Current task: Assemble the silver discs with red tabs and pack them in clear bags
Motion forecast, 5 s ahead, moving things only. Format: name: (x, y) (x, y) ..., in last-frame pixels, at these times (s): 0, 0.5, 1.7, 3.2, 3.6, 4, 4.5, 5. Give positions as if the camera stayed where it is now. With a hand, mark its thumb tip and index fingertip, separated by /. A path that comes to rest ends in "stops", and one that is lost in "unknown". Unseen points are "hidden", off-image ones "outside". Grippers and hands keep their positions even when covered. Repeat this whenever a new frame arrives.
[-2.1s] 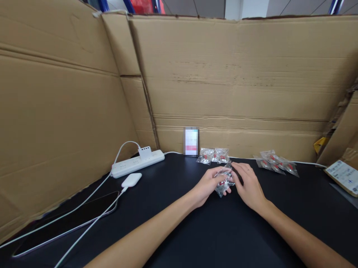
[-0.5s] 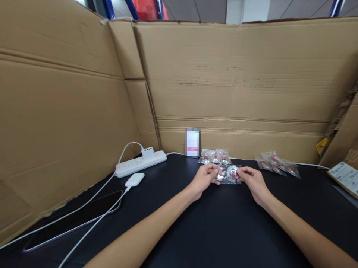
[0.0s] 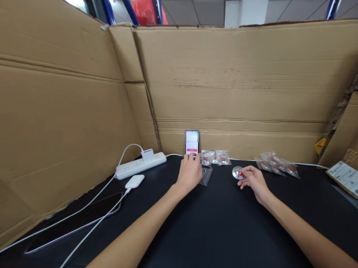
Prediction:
clear plastic bag: (206, 176) (194, 173) stops
silver metal disc: (238, 173) (231, 182) (224, 180) (230, 186) (219, 181) (216, 176) (217, 176) (220, 174)
red plastic tab: (241, 173) (228, 183) (227, 180) (243, 173) (241, 179) (240, 181) (233, 174) (234, 173)
left hand: (201, 166)/(203, 156) (233, 190)/(234, 177) (230, 177)/(231, 182) (228, 185)/(227, 191) (228, 183)/(228, 184) (220, 175)/(222, 172) (223, 172)/(220, 178) (225, 170)/(224, 177)
right hand: (240, 168)/(243, 173) (230, 173)/(234, 179) (231, 177)/(230, 180) (242, 168)/(242, 174) (241, 178)/(239, 180) (243, 171)/(240, 168) (235, 173)/(231, 173) (234, 172)/(234, 166)

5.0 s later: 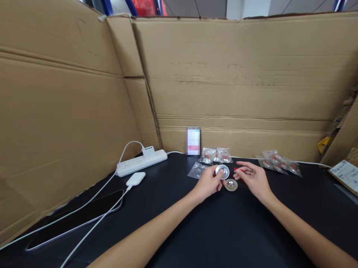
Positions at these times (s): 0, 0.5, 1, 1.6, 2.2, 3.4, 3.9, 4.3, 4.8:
silver metal disc: (222, 172) (223, 173) (226, 174) (229, 172) (232, 173) (231, 175) (229, 176) (219, 174) (217, 177)
red plastic tab: (236, 170) (235, 171) (239, 171) (240, 172) (239, 174) (235, 178) (232, 177) (236, 176) (240, 175)
left hand: (227, 168)/(226, 175) (229, 171)/(221, 174) (231, 174)/(228, 175) (233, 174)/(233, 175) (237, 176)/(238, 175) (230, 175)/(228, 179) (231, 173)/(230, 176) (222, 173)/(221, 177) (219, 175)/(217, 173)
right hand: (236, 170)/(236, 164) (235, 171)/(234, 168) (234, 172)/(233, 171) (237, 173)/(234, 174) (237, 174)/(234, 175) (229, 182)/(232, 171) (229, 184)/(230, 172) (240, 174)/(240, 172) (241, 175)/(243, 179)

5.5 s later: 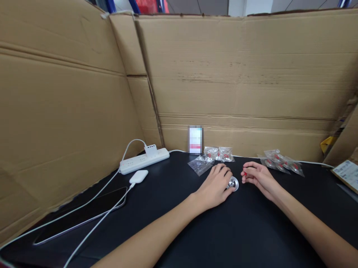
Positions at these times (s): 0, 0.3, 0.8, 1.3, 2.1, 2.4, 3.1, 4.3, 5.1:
clear plastic bag: (200, 165) (200, 165) (200, 165) (200, 165) (200, 165) (200, 165) (200, 165) (200, 165) (199, 174)
silver metal disc: hidden hidden hidden hidden hidden hidden hidden (218, 175) (225, 173)
silver metal disc: (233, 184) (230, 180) (228, 175) (231, 172) (233, 176) (233, 177) (232, 177) (238, 171) (236, 167)
red plastic tab: (244, 174) (242, 172) (239, 175) (238, 173) (236, 176) (234, 176) hidden (236, 172) (236, 170)
left hand: (236, 187)/(235, 180) (229, 180)/(231, 179) (232, 174)/(231, 175) (234, 172)/(235, 171) (238, 177)/(238, 174) (237, 176)/(235, 175) (232, 179)/(232, 177) (216, 166)/(219, 164) (228, 171)/(225, 172)
right hand: (244, 168)/(245, 167) (242, 169)/(241, 167) (237, 177)/(235, 174) (239, 172)/(236, 173) (237, 176)/(235, 179) (236, 178)/(233, 181) (234, 179)/(232, 183) (239, 171)/(238, 170) (239, 168)/(236, 166)

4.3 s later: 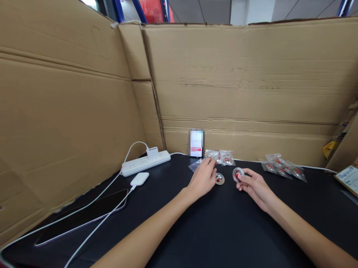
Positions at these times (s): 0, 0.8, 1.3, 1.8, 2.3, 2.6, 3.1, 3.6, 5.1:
clear plastic bag: (195, 166) (200, 177) (222, 192) stops
silver metal disc: (219, 179) (226, 176) (230, 173) (231, 172) (232, 175) (231, 176) (233, 180) (235, 177) (228, 205)
silver metal disc: (238, 175) (236, 171) (233, 172) (234, 171) (234, 175) (233, 176) (234, 180) (236, 177) (229, 206)
red plastic tab: (237, 176) (237, 174) (237, 169) (236, 171) (237, 174) (234, 176) (238, 181) (239, 176) (235, 205)
left hand: (217, 169)/(220, 168) (229, 175)/(226, 175) (232, 170)/(234, 169) (231, 171)/(233, 165) (231, 173)/(234, 166) (232, 173)/(235, 168) (236, 178)/(238, 172) (240, 184)/(240, 174) (236, 202)/(234, 195)
right hand: (239, 175)/(239, 174) (240, 171)/(237, 170) (235, 179)/(233, 172) (235, 179)/(233, 174) (237, 176)/(236, 167) (236, 175)/(236, 178) (236, 182)/(242, 186) (240, 175)/(243, 176) (237, 207)/(237, 200)

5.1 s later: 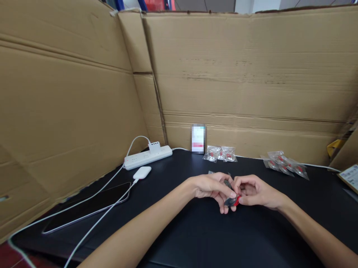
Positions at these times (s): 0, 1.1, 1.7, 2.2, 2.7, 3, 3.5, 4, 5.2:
clear plastic bag: (219, 174) (223, 182) (229, 171) (228, 169) (232, 172) (233, 177) (233, 184) stops
silver metal disc: (230, 200) (234, 173) (244, 167) (244, 165) (240, 168) (236, 173) (231, 186) (229, 188) (232, 190)
silver metal disc: (231, 201) (234, 173) (244, 167) (244, 165) (240, 168) (236, 173) (231, 186) (229, 188) (232, 190)
red plastic tab: (237, 200) (236, 176) (246, 168) (247, 166) (242, 171) (239, 175) (231, 188) (229, 190) (234, 190)
left hand: (238, 198)/(236, 190) (221, 176)/(219, 175) (226, 164)/(224, 164) (227, 161)/(224, 162) (230, 165)/(227, 165) (237, 178)/(238, 169) (241, 179)/(242, 175) (242, 180)/(243, 175) (237, 175)/(233, 175)
right hand: (239, 203)/(239, 196) (238, 174)/(239, 175) (248, 166)/(249, 167) (249, 165)/(249, 164) (245, 170)/(245, 168) (241, 174)/(241, 172) (234, 186)/(233, 182) (233, 189)/(231, 186) (246, 166)/(241, 168)

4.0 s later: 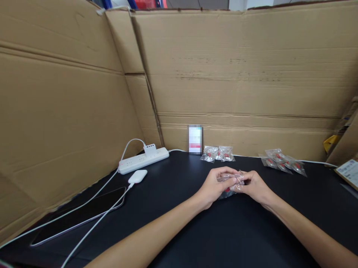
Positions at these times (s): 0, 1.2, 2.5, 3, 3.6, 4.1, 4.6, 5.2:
clear plastic bag: (231, 185) (232, 185) (234, 185) (233, 195) (230, 190) (231, 172) (233, 162) (234, 154)
silver metal disc: (227, 189) (230, 191) (235, 187) (236, 198) (231, 194) (231, 177) (232, 165) (232, 156)
silver metal disc: (227, 189) (230, 191) (235, 187) (236, 198) (231, 194) (231, 177) (232, 165) (232, 156)
red plastic tab: (227, 191) (232, 191) (237, 188) (236, 196) (233, 191) (233, 175) (235, 163) (236, 155)
left hand: (239, 180)/(240, 175) (235, 176)/(231, 175) (230, 171)/(233, 167) (232, 178)/(228, 186) (228, 178)/(226, 181) (228, 166)/(227, 163) (223, 166)/(221, 169) (223, 168)/(222, 171)
right hand: (230, 189)/(228, 186) (243, 165)/(239, 168) (238, 172)/(239, 168) (233, 180)/(234, 183) (238, 178)/(237, 181) (235, 177)/(235, 179) unknown

